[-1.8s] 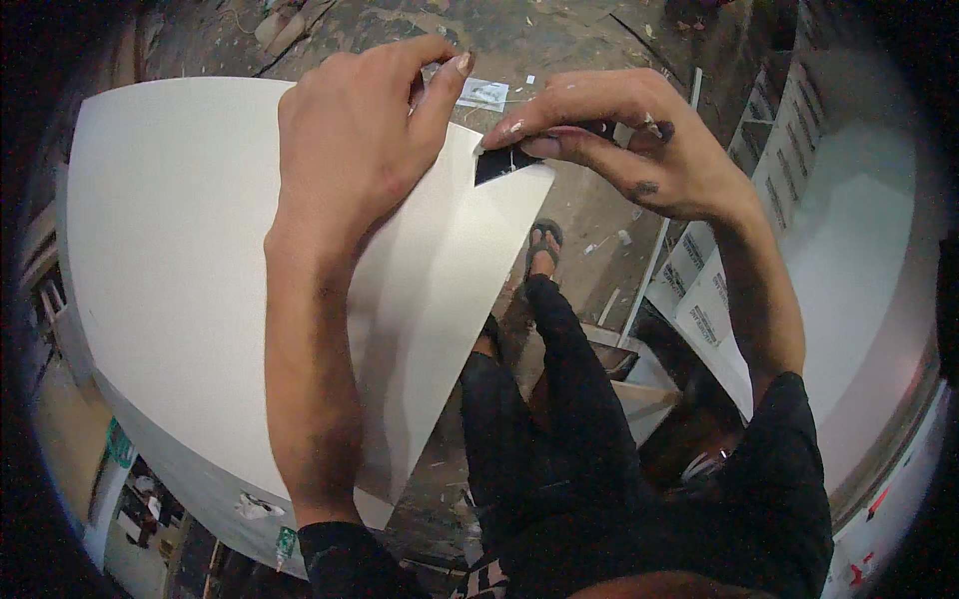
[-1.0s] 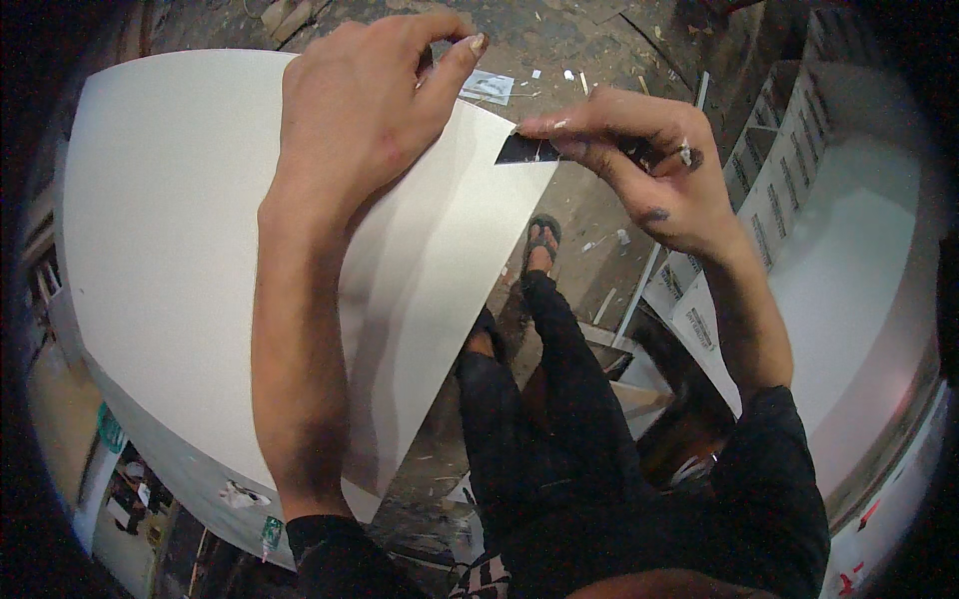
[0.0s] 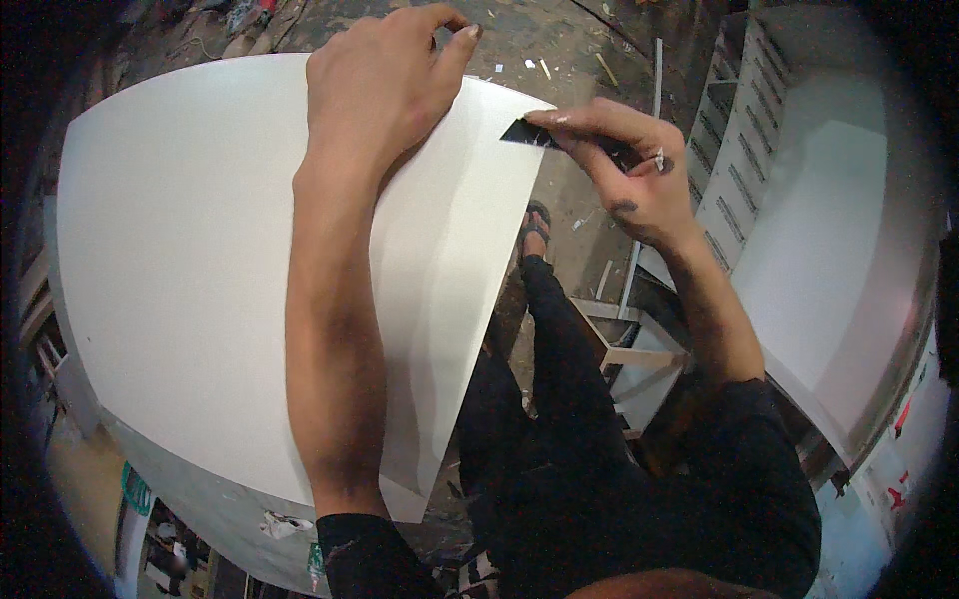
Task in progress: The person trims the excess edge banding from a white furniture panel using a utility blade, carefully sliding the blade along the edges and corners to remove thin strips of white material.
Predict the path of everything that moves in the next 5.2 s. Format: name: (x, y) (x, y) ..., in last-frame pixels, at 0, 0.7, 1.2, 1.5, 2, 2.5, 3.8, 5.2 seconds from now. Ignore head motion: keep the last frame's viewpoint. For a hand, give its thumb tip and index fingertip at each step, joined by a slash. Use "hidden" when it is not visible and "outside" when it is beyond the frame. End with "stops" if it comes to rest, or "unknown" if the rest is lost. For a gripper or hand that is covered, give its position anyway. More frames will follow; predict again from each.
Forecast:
black utility blade: (527, 133) (538, 113) (522, 156) (512, 183) (490, 274) (556, 155) (530, 180) (445, 425)
left hand: (466, 38)/(441, 27) (463, 28)/(438, 27) (470, 29)/(445, 28) (456, 28)/(437, 26) (458, 26)/(441, 23) (470, 22)/(456, 17) (462, 30)/(445, 25) (467, 10)/(433, 9)
right hand: (565, 140)/(541, 122) (574, 121)/(555, 100) (559, 164)/(539, 145) (551, 192)/(528, 174) (543, 282)/(502, 265) (587, 173)/(574, 147) (562, 201)/(549, 174) (489, 432)/(455, 423)

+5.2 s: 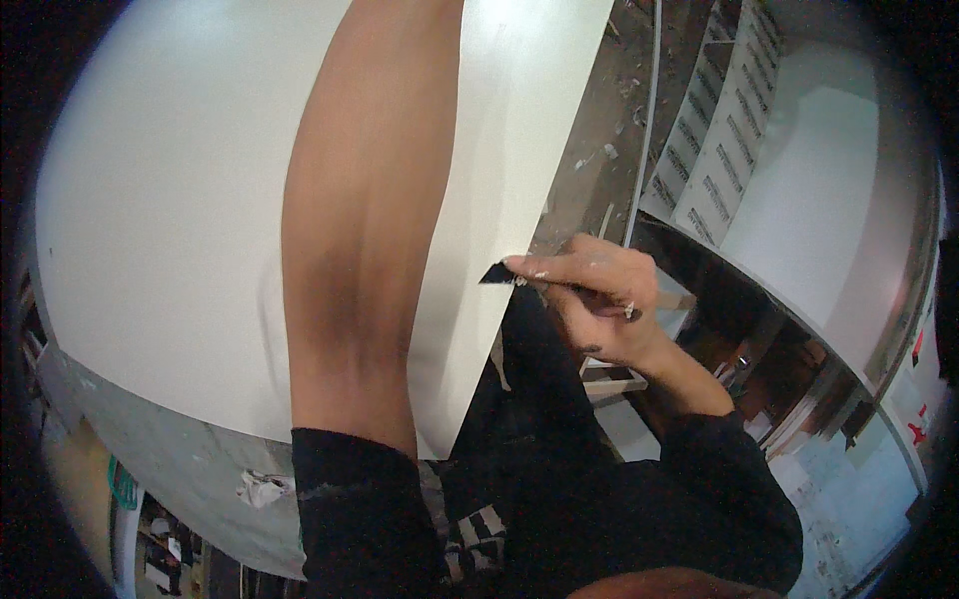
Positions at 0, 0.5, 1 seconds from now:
black utility blade: (502, 276) (569, 120) (539, 179)
right hand: (555, 288)/(522, 261) (603, 136)/(591, 111) (565, 188)/(555, 166)

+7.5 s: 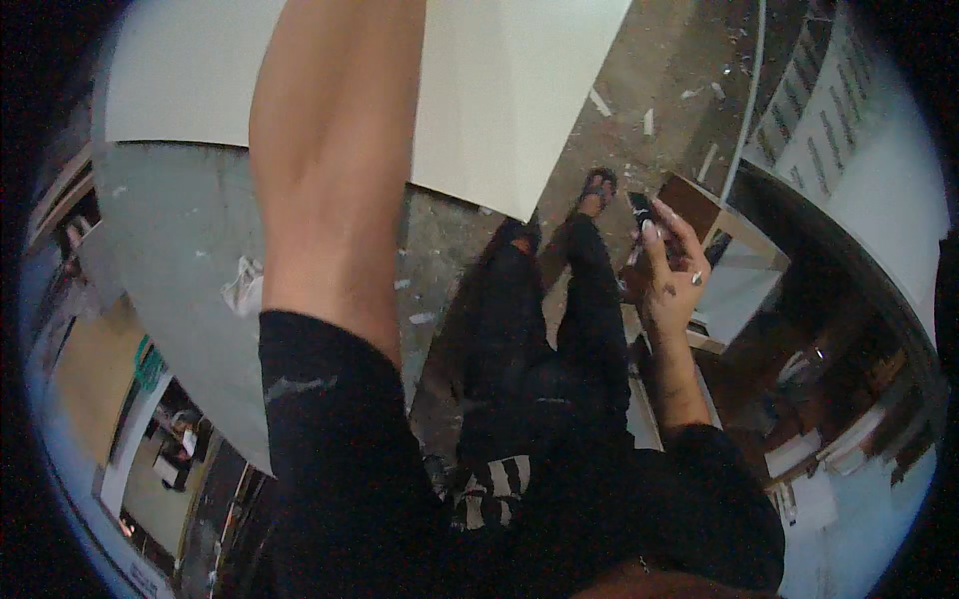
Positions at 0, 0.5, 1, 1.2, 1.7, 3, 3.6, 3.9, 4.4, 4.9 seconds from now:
black utility blade: (641, 207) (678, 208) (678, 203) (682, 203) (762, 208) hidden hidden hidden hidden hidden
right hand: (647, 223)/(649, 204) (680, 218)/(680, 207) (684, 218)/(683, 209) (688, 218)/(688, 210) (758, 218)/(754, 214) unknown

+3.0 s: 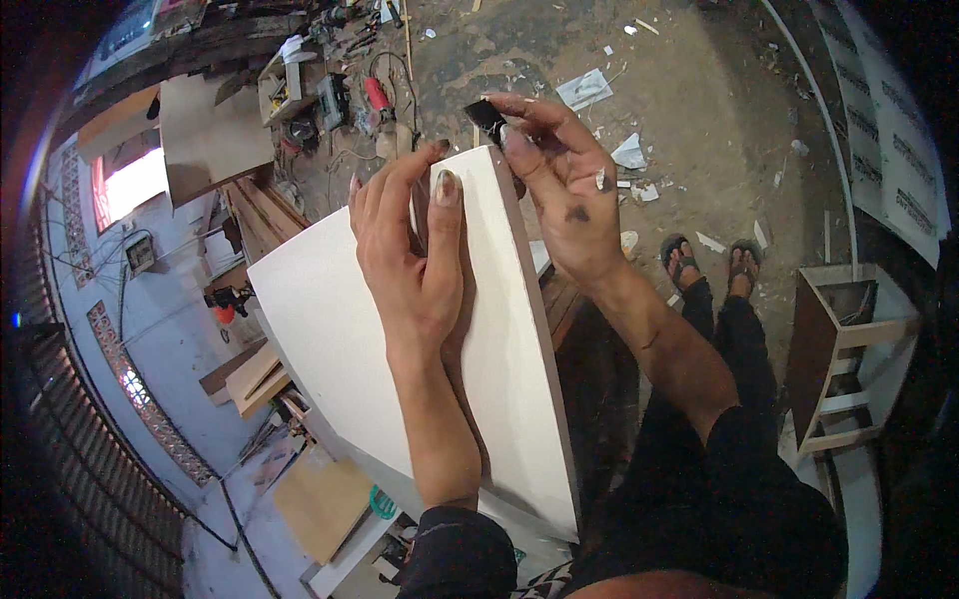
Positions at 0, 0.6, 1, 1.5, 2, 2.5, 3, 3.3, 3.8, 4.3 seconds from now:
black utility blade: (485, 117) (487, 129) (486, 127) (486, 137) (524, 122) (491, 148) (492, 156) (503, 184) (520, 242) (532, 317)
right hand: (509, 136)/(494, 98) (512, 144)/(496, 111) (508, 146)/(490, 115) (507, 151)/(488, 123) (540, 139)/(524, 110) (511, 160)/(494, 131) (514, 166)/(500, 140) (522, 198)/(510, 173) (531, 245)/(523, 225) (544, 311)/(540, 310)

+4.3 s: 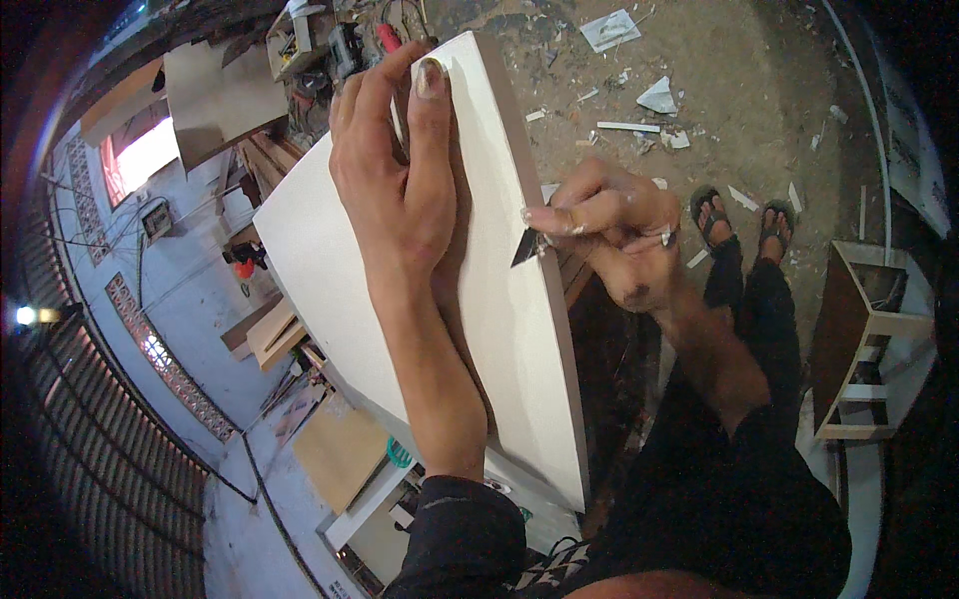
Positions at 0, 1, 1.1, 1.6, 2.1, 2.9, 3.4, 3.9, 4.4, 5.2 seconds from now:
black utility blade: (529, 246) (567, 168) (553, 191) (543, 255) (570, 364) (587, 469) (595, 440) (591, 458) (591, 472) (591, 475)
left hand: (428, 79)/(423, 55) (486, 226)/(416, 156) (485, 260)/(419, 199) (473, 255)/(411, 202) (462, 247)/(411, 200) (449, 243)/(410, 168) (532, 376)/(487, 314) (537, 369)/(490, 313) (524, 342)/(478, 292) (537, 353)/(496, 292)
right hand: (546, 240)/(536, 234) (590, 185)/(579, 143) (579, 204)/(568, 166) (557, 262)/(552, 249) (579, 354)/(570, 366) (602, 449)/(588, 470) (601, 437)/(607, 444) (596, 452)/(593, 460) (603, 453)/(592, 475) (619, 461)/(595, 474)

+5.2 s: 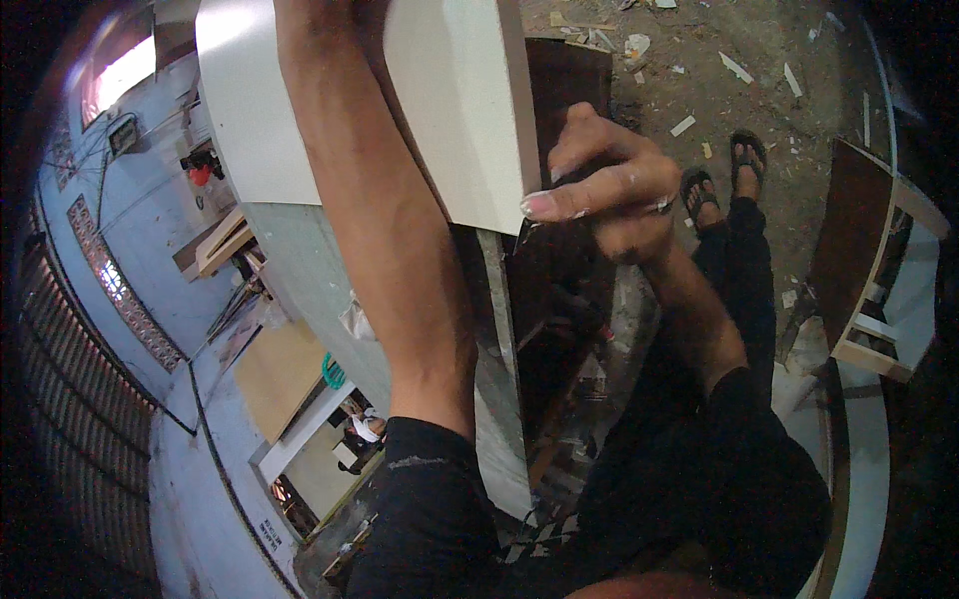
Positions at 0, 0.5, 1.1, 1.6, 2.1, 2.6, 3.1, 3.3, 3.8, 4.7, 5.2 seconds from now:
black utility blade: (526, 232) (528, 228) (536, 241) (532, 243) (536, 241) (536, 238) (542, 231) (557, 236) (542, 180) (524, 210) (521, 219)
right hand: (589, 219)/(535, 208) (588, 213)/(536, 195) (624, 237)/(547, 224) (619, 239)/(543, 220) (609, 217)/(552, 224) (613, 219)/(555, 223) (619, 222)/(559, 210) (621, 217)/(575, 210) (564, 182)/(556, 159) (563, 202)/(541, 188) (583, 205)/(543, 193)

